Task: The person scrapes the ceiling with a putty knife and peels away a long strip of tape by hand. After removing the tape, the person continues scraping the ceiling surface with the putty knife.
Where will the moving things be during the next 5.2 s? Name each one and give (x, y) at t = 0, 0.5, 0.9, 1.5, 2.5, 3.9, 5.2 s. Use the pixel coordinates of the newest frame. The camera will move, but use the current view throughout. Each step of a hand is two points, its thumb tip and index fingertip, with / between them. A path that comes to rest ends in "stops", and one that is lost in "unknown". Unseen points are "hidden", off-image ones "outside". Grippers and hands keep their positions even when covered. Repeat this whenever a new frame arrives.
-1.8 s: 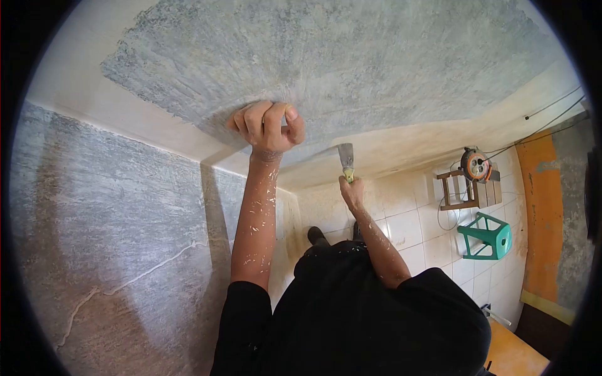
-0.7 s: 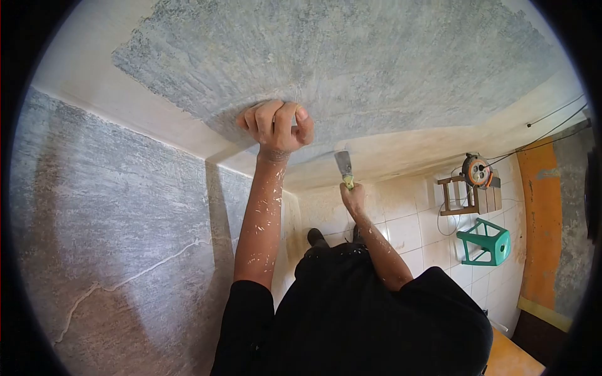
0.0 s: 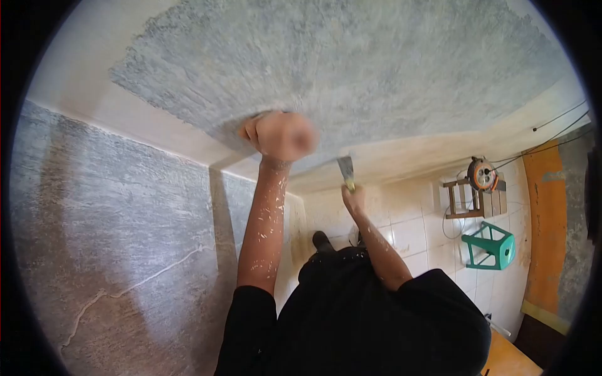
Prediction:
left hand: (300, 113)/(294, 115) (303, 120)/(297, 122) (301, 119)/(296, 119) (300, 119)/(294, 120) (301, 120)/(296, 122) (301, 118)/(297, 118) (244, 166)/(273, 184)

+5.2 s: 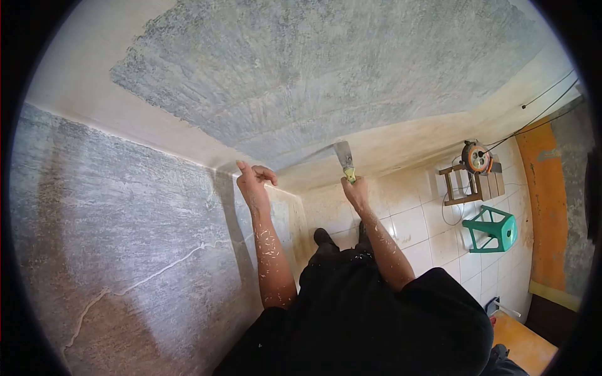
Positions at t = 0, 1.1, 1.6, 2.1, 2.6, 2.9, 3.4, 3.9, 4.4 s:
putty knife with yellow-green handle: (348, 167) (349, 169) (343, 155) (340, 175) (340, 163) (337, 168) (339, 171) (341, 162) (344, 168)
left hand: (239, 162)/(269, 178) (229, 162)/(265, 164) (228, 157)/(265, 159) (226, 161)/(264, 161) (227, 160)/(263, 161) (225, 160)/(264, 161) (227, 159)/(264, 160) (230, 160)/(266, 160) (238, 167)/(267, 166)
right hand: (345, 180)/(348, 188) (344, 180)/(348, 189) (341, 166)/(345, 175) (337, 181)/(340, 188) (335, 173)/(338, 181) (334, 178)/(338, 185) stops

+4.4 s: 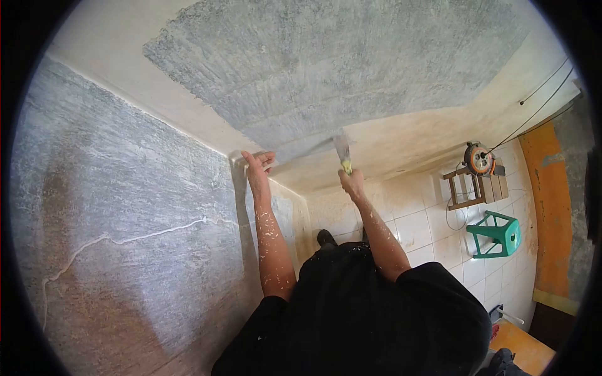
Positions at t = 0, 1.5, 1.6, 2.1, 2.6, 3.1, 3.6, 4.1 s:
putty knife with yellow-green handle: (345, 161) (351, 140) (348, 158) (348, 155) (348, 155) (346, 156) (350, 155) (351, 154)
left hand: (244, 152)/(271, 154) (259, 143)/(277, 149) stops
right hand: (339, 169)/(342, 178) (346, 148)/(350, 157) (345, 167)/(349, 174) (344, 169)/(349, 176) (344, 165)/(348, 172) (341, 168)/(345, 175) (345, 169)/(349, 176) (346, 168)/(350, 175)

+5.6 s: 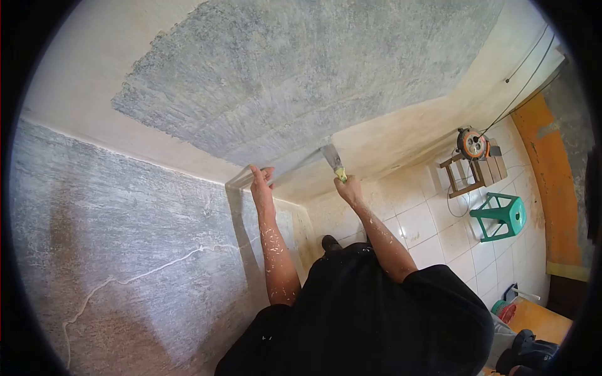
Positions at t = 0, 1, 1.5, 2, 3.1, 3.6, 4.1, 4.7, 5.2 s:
putty knife with yellow-green handle: (338, 168) (334, 154) (335, 156) (327, 158) (321, 169) (329, 169) stops
left hand: (252, 167)/(271, 169) (250, 170)/(268, 171) (251, 169)/(268, 171) (296, 173)/(299, 175) (321, 173)/(322, 183) (329, 172)/(327, 183) (327, 172)/(325, 183) (332, 174)/(331, 184) (334, 174)/(335, 184)
right hand: (337, 176)/(342, 183) (332, 170)/(338, 177) (333, 165)/(338, 173) (323, 169)/(328, 175) (402, 85)/(439, 65) (405, 93)/(440, 68) (403, 95)/(439, 69) (412, 94)/(413, 104) (409, 89)/(408, 102)

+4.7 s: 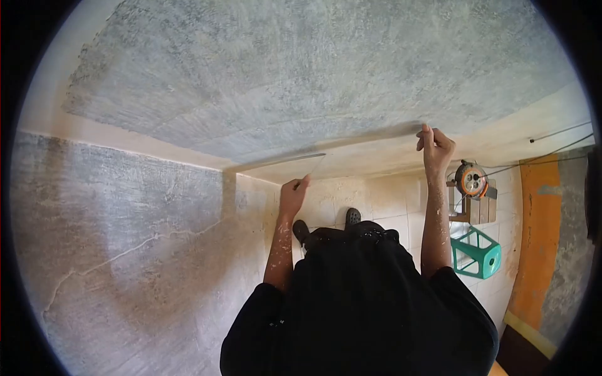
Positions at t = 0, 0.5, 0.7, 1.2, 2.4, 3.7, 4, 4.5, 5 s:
putty knife with yellow-green handle: (310, 174) (311, 175) (317, 173) (317, 171) (323, 172) (333, 170) (341, 168) (319, 170) (315, 170)
left hand: (309, 179)/(306, 186) (311, 179)/(310, 188) (314, 178)/(312, 188) (317, 173)/(318, 183) (321, 177)/(320, 186) (329, 174)/(325, 187) (338, 172)/(334, 185) (318, 173)/(317, 182) (311, 175)/(312, 184)

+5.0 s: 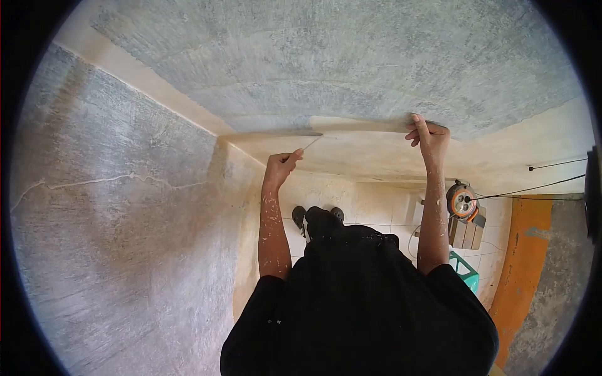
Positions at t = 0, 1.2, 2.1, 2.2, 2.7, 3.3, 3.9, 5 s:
putty knife with yellow-green handle: (305, 149) (312, 148) (333, 151) (317, 150) (338, 151) (324, 153) (316, 153) (307, 148)
left hand: (300, 152)/(299, 163) (310, 152)/(303, 165) (326, 154)/(319, 164) (318, 152)/(311, 165) (333, 154)/(326, 166) (319, 155)/(313, 169) (318, 156)/(311, 172) (302, 152)/(297, 162)
right hand: (415, 115)/(412, 126) (435, 140)/(456, 144) (471, 156)/(443, 149) (473, 156)/(443, 148) unknown

